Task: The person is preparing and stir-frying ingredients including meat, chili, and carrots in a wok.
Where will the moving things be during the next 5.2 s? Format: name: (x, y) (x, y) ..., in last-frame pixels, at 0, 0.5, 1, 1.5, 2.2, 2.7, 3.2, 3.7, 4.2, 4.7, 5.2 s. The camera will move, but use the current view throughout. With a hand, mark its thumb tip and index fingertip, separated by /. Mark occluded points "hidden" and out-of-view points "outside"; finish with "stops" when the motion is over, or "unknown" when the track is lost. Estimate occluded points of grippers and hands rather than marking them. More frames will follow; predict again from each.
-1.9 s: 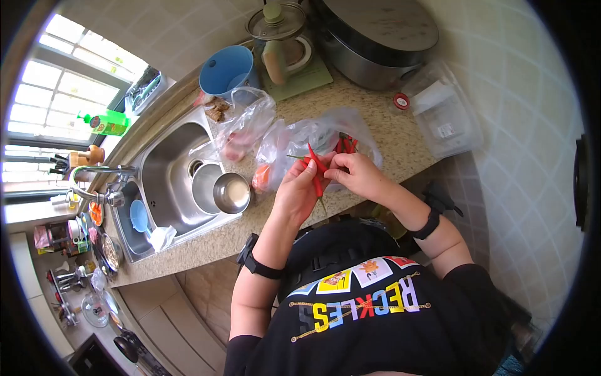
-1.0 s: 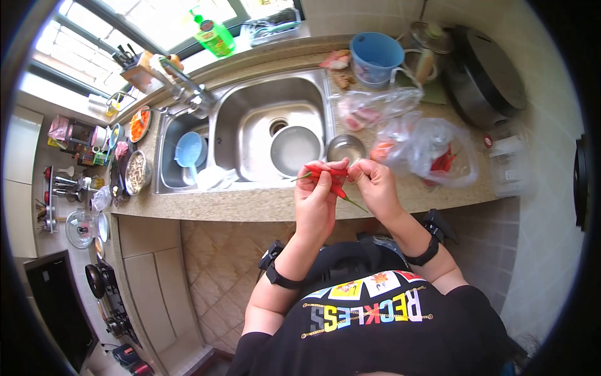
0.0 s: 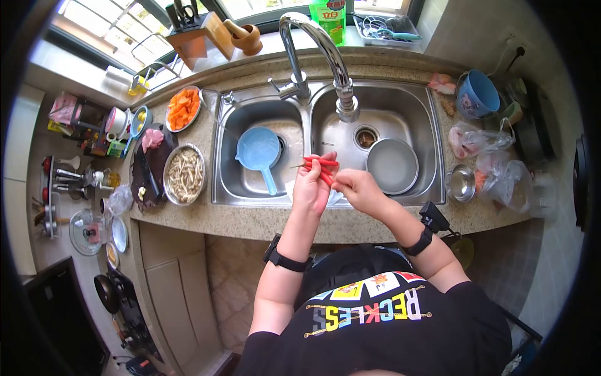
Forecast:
red chili peppers: (320, 167) (315, 154) (304, 165) (292, 116) (267, 84) (294, 102) (321, 123) (349, 145) (348, 146) hidden hidden
left hand: (311, 155)/(314, 152) (319, 155)/(322, 155) (314, 154)/(314, 159) (292, 118)/(295, 121) (267, 86)/(267, 84) (355, 120)/(364, 116) (343, 125)/(359, 123) (342, 127)/(358, 127) (337, 131)/(349, 134) (354, 128)/(365, 125) (343, 125)/(354, 121)
right hand: (334, 184)/(339, 184) (343, 163)/(344, 149) (317, 147)/(317, 148) (348, 158)/(353, 145) (347, 148)/(346, 143) (351, 123)/(360, 114) (340, 135)/(341, 127) (361, 121)/(354, 124) (357, 117)/(348, 126) (363, 117)/(363, 113) (334, 133)/(340, 129)

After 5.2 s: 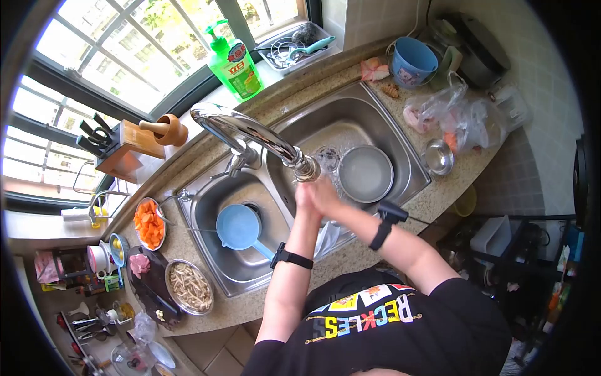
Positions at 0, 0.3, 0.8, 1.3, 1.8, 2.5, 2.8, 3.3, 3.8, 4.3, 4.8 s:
red chili peppers: hidden hidden (321, 184) (324, 190) (320, 189) (321, 187) (320, 189) (288, 188) (231, 183) (237, 193) (324, 202)
left hand: (305, 173)/(313, 164) (288, 171)/(305, 159) (301, 179)/(303, 173) (243, 181)/(238, 179) (261, 174)/(251, 173) (322, 175)/(331, 174) (317, 173)/(322, 169) (285, 170)/(293, 168) (223, 173)/(224, 173) (234, 185)/(239, 180) (328, 199)/(335, 205)
right hand: (301, 186)/(304, 176) (304, 180)/(303, 176) (317, 151)/(305, 158) (319, 157)/(307, 172) (310, 155)/(303, 167) (319, 182)/(320, 179) (320, 190)/(321, 179) (307, 169)/(302, 166) (311, 164)/(309, 163) (352, 187)/(340, 181) (327, 197)/(319, 194)

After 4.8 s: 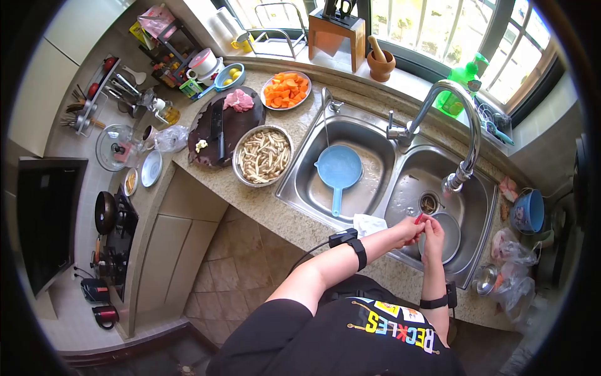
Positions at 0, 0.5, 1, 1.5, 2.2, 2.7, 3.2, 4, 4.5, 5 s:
red chili peppers: (421, 219) (407, 231) (306, 208) (184, 185) (204, 153) (202, 139) (216, 146) (213, 149) (213, 149) (217, 144)
black cleaver: (218, 127) (218, 127) (218, 127) (218, 127) (216, 125) (206, 132) (217, 144) (219, 144) (220, 144) (215, 146)
left hand: (425, 220)/(425, 228) (401, 234)/(400, 234) (307, 209)/(309, 209) (186, 180)/(191, 182) (203, 153)/(205, 149) (201, 138)/(203, 135) (215, 149)/(215, 132) (208, 144)/(207, 140) (203, 132)/(202, 130) (216, 147)/(216, 140)
right hand: (425, 218)/(422, 212) (431, 239)/(436, 229) (346, 230)/(352, 220) (196, 188)/(201, 177) (217, 143)/(224, 134) (202, 157)/(207, 152) (214, 171)/(218, 162) (218, 172)/(221, 164) (218, 172)/(222, 163) (215, 174)/(217, 165)

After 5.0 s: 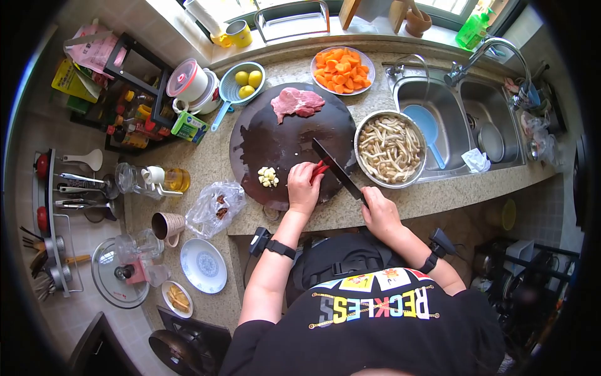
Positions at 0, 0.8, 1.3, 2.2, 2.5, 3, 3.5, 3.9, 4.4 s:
black cleaver: (337, 169) (330, 171) (304, 145) (310, 158) (295, 147) (313, 167) (303, 160) (292, 146) (313, 175)
left hand: (322, 174)/(317, 164) (317, 174)/(316, 170) (317, 173)/(315, 169) (313, 177)/(313, 173) (313, 179)/(313, 176) (311, 179)/(309, 174) (310, 179)/(310, 175) (311, 177)/(310, 174) (307, 183)/(307, 179)
right hand: (365, 203)/(364, 189) (360, 202)/(359, 195) (334, 176)/(333, 168) (340, 192)/(340, 183) (325, 178)/(323, 167) (343, 199)/(341, 184) (329, 184)/(329, 177) (321, 176)/(321, 164) (347, 206)/(346, 197)

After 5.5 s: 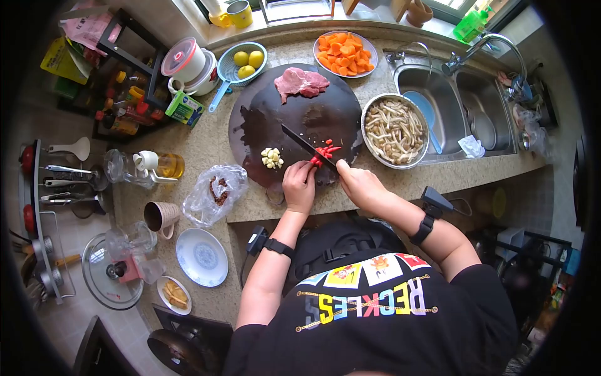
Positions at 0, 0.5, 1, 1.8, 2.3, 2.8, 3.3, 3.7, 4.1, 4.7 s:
black cleaver: (309, 148) (303, 146) (303, 147) (319, 115) (337, 135) (317, 171) (327, 156) (323, 165) (322, 170) (342, 147)
left hand: (313, 166)/(311, 161) (311, 166)/(312, 164) (309, 166)/(309, 163) (312, 160)/(312, 158) (323, 155)/(318, 154) (304, 170)/(301, 168) (309, 163)/(302, 162) (303, 161)/(300, 159) (300, 162)/(297, 159) (307, 160)/(306, 156)
right hand: (344, 177)/(345, 169) (337, 175)/(334, 165) (339, 178)/(339, 169) (340, 154)/(346, 146) (356, 169)/(361, 161) (351, 193)/(352, 187) (352, 185)/(356, 177) (352, 191)/(355, 184) (358, 195)/(358, 188) (369, 184)/(371, 176)

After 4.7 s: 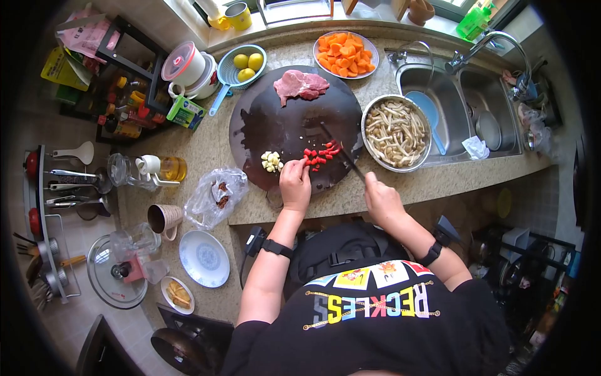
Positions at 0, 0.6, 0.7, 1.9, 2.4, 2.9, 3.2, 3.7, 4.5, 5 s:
red chili peppers: (319, 156) hidden hidden hidden (176, 370) hidden hidden hidden hidden hidden
black cleaver: (342, 150) (340, 175) (338, 173) (196, 369) (182, 370) (182, 351) (224, 316) (334, 153) (324, 140) (324, 140)
left hand: (306, 164)/(305, 160) (328, 142)/(316, 129) (327, 141)/(315, 129) (174, 368)/(164, 367) outside/(171, 374) (172, 375)/(167, 365) outside/(173, 363) (250, 275)/(260, 260) (417, 156)/(430, 150) (467, 134)/(470, 132)
right hand: (369, 188)/(371, 180) (348, 196)/(345, 187) (345, 195)/(343, 186) outside/(216, 372) (195, 374)/(193, 369) (206, 366)/(202, 358) (244, 340)/(246, 332) (312, 180)/(323, 170) (454, 150)/(457, 145) (463, 63)/(460, 48)

